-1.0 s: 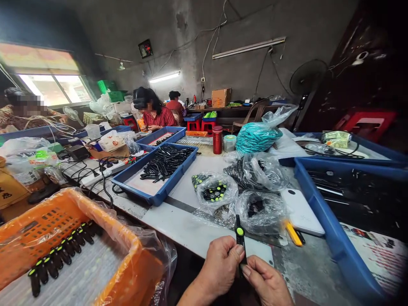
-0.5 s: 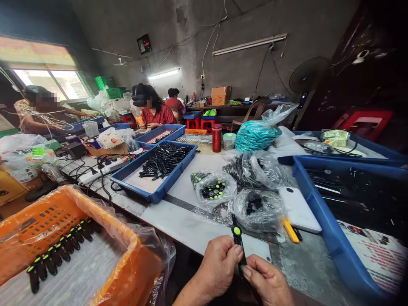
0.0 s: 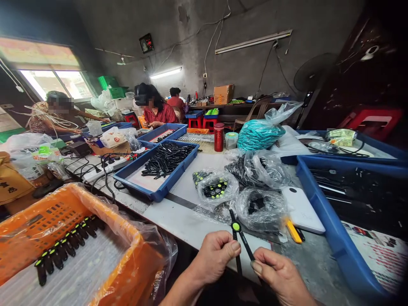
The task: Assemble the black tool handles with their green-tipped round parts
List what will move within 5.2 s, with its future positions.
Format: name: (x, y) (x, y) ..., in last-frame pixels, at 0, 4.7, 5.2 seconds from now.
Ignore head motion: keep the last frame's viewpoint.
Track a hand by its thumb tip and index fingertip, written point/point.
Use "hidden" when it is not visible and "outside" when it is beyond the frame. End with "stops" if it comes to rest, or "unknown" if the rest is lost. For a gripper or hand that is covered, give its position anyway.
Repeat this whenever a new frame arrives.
black tool with green dot: (238, 238) hidden (29, 283)

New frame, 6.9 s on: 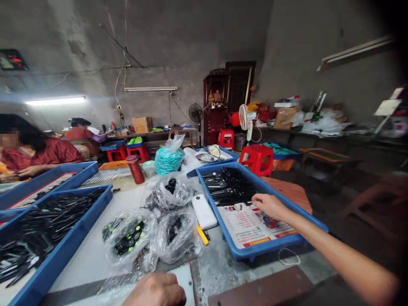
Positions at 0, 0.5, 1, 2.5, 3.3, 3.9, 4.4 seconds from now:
black tool handle: hidden hidden (253, 214) (161, 298) (153, 295) (162, 304) (163, 305)
small black part: hidden hidden hidden hidden (177, 230) (171, 288) (168, 292)
right hand: (256, 201)/(253, 207) (252, 206)/(252, 208) (244, 200)/(250, 206) (175, 231)/(175, 236) (178, 231)/(178, 239) (174, 283)/(179, 289) (169, 286)/(177, 296)

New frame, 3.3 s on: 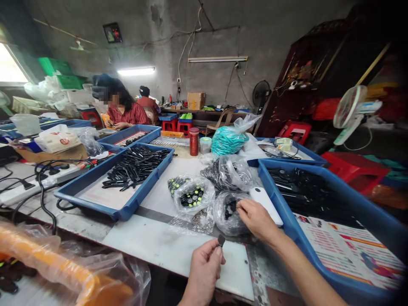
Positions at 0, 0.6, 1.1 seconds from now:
black tool handle: (219, 247) (230, 259) (228, 259)
small black part: (238, 207) (236, 251) (233, 252)
left hand: (226, 247)/(227, 249) (235, 255)/(234, 270) (231, 255)/(230, 273)
right hand: (239, 208)/(238, 215) (241, 249)/(245, 256) (235, 249)/(240, 260)

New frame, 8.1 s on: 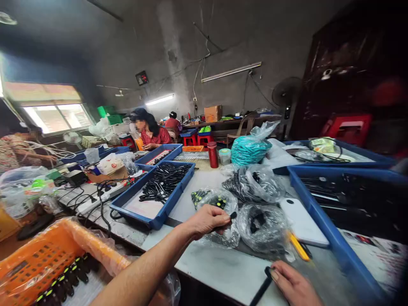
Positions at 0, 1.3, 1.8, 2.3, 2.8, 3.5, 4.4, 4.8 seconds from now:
black tool handle: (228, 218) (244, 261) (259, 263) (262, 266) (262, 267) (265, 268) stops
left hand: (235, 218)/(228, 228) (254, 245)/(248, 253) (268, 262)/(263, 269) (271, 266)/(268, 275) (272, 264)/(271, 277) (277, 263)/(274, 282) (275, 264)/(273, 283) (274, 266)/(273, 283)
right hand: (268, 270)/(276, 285) (272, 267)/(278, 282) (271, 266)/(279, 282) (271, 264)/(278, 282) (273, 262)/(280, 283) stops

